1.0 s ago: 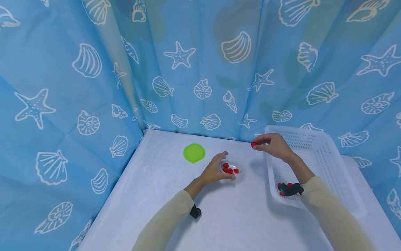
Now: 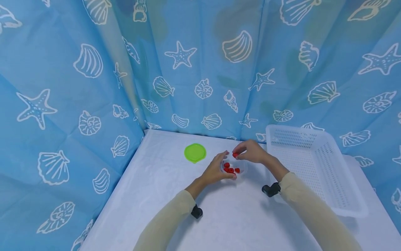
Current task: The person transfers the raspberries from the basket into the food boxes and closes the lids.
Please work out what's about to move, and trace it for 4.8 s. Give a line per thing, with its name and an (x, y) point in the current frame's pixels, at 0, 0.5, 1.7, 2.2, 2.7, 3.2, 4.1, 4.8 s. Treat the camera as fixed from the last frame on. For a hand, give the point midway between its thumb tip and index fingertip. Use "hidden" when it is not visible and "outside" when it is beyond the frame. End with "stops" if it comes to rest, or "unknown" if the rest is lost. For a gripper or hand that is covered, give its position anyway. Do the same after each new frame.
red raspberry: (236, 155) (234, 160) (234, 167) stops
red raspberry: (291, 184) (291, 184) (291, 184) (291, 184) (291, 184) (291, 184) (292, 185) (283, 179)
right hand: (236, 154) (236, 159) (243, 146) (268, 141) (279, 162) (284, 178) (286, 185) (281, 177)

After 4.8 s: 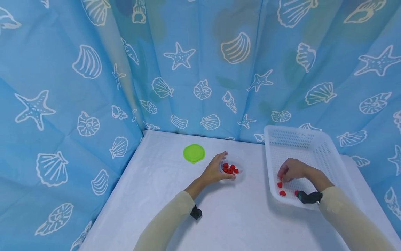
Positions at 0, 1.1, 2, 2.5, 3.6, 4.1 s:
red raspberry: (281, 178) (267, 149) (241, 151) (234, 158) (235, 160) (235, 162)
right hand: (279, 177) (267, 149) (241, 151) (235, 157) stops

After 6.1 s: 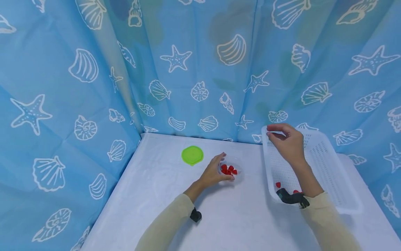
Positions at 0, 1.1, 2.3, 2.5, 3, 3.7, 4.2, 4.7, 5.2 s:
red raspberry: (278, 185) (278, 185) (278, 185) (279, 185) (276, 177) (274, 146) (263, 133) (247, 137) (236, 148)
right hand: (268, 130) (273, 167) (273, 180) (273, 180) (273, 174) (273, 147) (263, 132) (248, 137) (237, 148)

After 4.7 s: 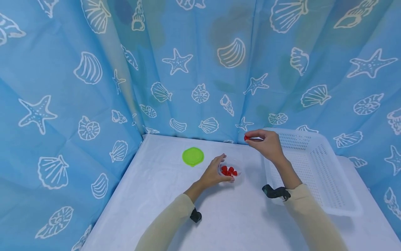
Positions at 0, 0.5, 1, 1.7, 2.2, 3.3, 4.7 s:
red raspberry: (246, 138) (236, 149) (232, 158) (231, 167) stops
right hand: (247, 138) (237, 149) (232, 157) (232, 165) (232, 168) (239, 156) (284, 156)

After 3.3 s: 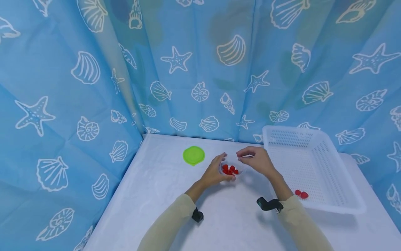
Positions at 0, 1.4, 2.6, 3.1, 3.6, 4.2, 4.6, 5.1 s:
red raspberry: (304, 195) (304, 195) (301, 197) (300, 193) (293, 177) (284, 157) (277, 151) (264, 146)
right hand: (239, 155) (286, 154) (299, 187) (297, 184) (290, 172) (283, 154) (278, 148) (264, 145)

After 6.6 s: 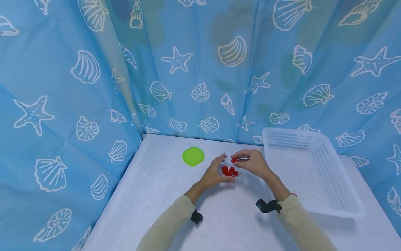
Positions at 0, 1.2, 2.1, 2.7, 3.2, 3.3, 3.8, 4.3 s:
red raspberry: (234, 160) (234, 169) (236, 174) stops
right hand: (235, 159) (234, 169) (243, 155) (269, 140) (279, 159) (281, 161) (284, 178) (289, 187)

